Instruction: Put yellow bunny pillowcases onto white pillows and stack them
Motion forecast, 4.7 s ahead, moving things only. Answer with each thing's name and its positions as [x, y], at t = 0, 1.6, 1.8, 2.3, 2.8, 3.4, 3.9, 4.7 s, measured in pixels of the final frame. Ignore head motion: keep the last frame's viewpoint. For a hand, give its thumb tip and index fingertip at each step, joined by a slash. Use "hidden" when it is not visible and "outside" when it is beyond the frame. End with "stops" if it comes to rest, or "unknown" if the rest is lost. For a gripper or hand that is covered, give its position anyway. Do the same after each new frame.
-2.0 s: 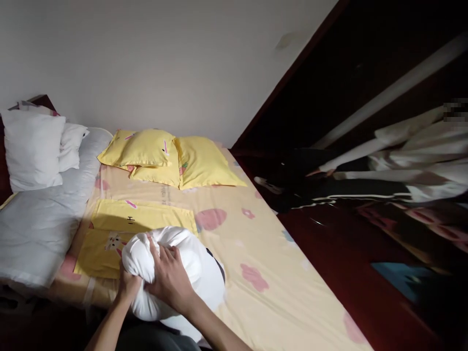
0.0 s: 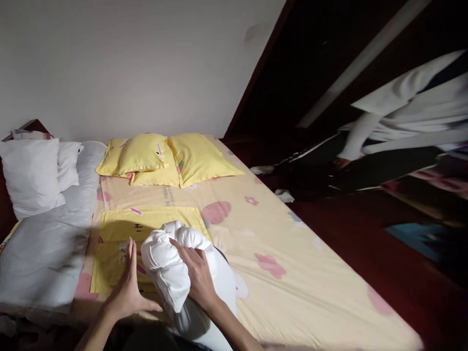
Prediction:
white pillow with navy stripe: [196, 285] [239, 227] [223, 227] [203, 242] [198, 245] [211, 253] [206, 265] [201, 248]
yellow bunny pillowcase: [143, 246] [150, 249] [153, 245] [156, 243] [154, 239] [154, 232] [153, 224] [152, 222]
left hand: [157, 305]/[131, 242] [141, 279]/[140, 281] [149, 277]/[151, 270] [146, 264]/[149, 256] [143, 291]/[148, 281] [132, 243]/[136, 240] [140, 230]/[137, 236] [140, 246]/[141, 249]
right hand: [173, 263]/[167, 240] [233, 224]/[211, 208] [189, 230]/[176, 222] [170, 249]/[162, 244] [146, 253]/[142, 250] [144, 253]/[142, 254] [134, 256]/[132, 254] [154, 254]/[149, 239]

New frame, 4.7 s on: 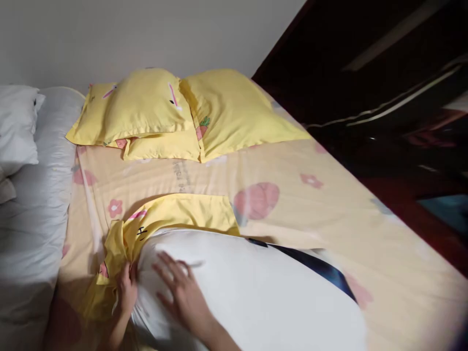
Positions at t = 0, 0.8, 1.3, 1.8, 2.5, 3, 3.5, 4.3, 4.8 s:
white pillow with navy stripe: [252, 292] [239, 273] [248, 287] [236, 298] [249, 319] [257, 330] [261, 329] [282, 334] [260, 318]
yellow bunny pillowcase: [150, 222] [146, 233] [148, 240] [138, 242] [134, 243] [131, 242] [133, 248] [128, 249] [133, 253]
left hand: [133, 267]/[133, 267] [145, 257]/[149, 266] [159, 275]/[164, 279] [106, 320]/[105, 315] [122, 309]/[120, 305] [125, 297]/[127, 293] [143, 327]/[145, 319] [142, 330]/[145, 318] [141, 321]/[143, 321]
right hand: [157, 287]/[147, 259] [159, 261]/[155, 246] [162, 280]/[158, 259] outside [153, 304]/[142, 288] [158, 296]/[140, 278] [138, 304]/[137, 298] [152, 302]/[142, 287] [183, 337]/[158, 322]

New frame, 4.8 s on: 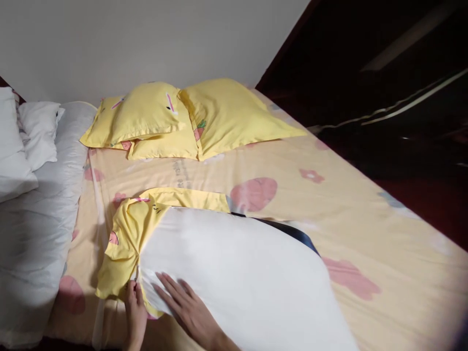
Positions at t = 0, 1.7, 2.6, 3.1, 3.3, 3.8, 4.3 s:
white pillow with navy stripe: [241, 278] [221, 280] [216, 285] [211, 274] [204, 274] [214, 282] [214, 282]
yellow bunny pillowcase: [135, 231] hidden [131, 251] [126, 272] [120, 276] [126, 282] [130, 272]
right hand: [176, 301]/[153, 285] [150, 318]/[164, 328] [163, 256]/[162, 249] [119, 229]/[125, 237] [157, 227]/[158, 232] [109, 258]/[121, 258] [95, 281]/[103, 280]

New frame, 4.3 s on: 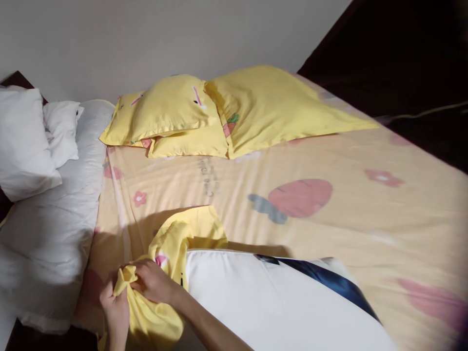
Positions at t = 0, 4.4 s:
white pillow with navy stripe: [271, 304] [276, 316]
left hand: [126, 271]/[127, 268] [82, 260]/[89, 259]
right hand: [124, 283]/[132, 283] [200, 260]/[205, 272]

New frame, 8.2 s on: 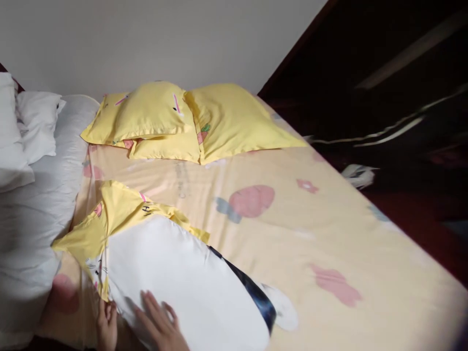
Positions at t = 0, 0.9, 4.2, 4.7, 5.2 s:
white pillow with navy stripe: [183, 288] [186, 284] hidden [236, 299] outside
yellow bunny pillowcase: [117, 214] [114, 218] hidden [89, 302] [89, 302]
left hand: [111, 296]/[110, 289] [111, 283]/[114, 284] unknown
right hand: [147, 347]/[141, 301] [145, 311]/[128, 291] unknown

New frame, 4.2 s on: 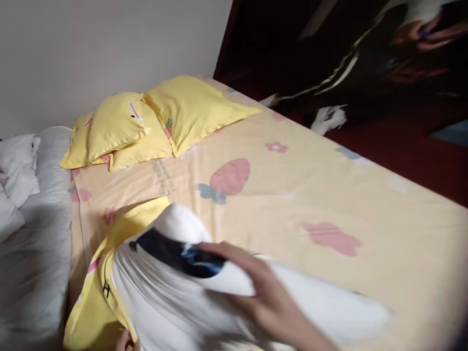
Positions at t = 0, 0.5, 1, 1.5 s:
white pillow with navy stripe: hidden [183, 296] outside outside

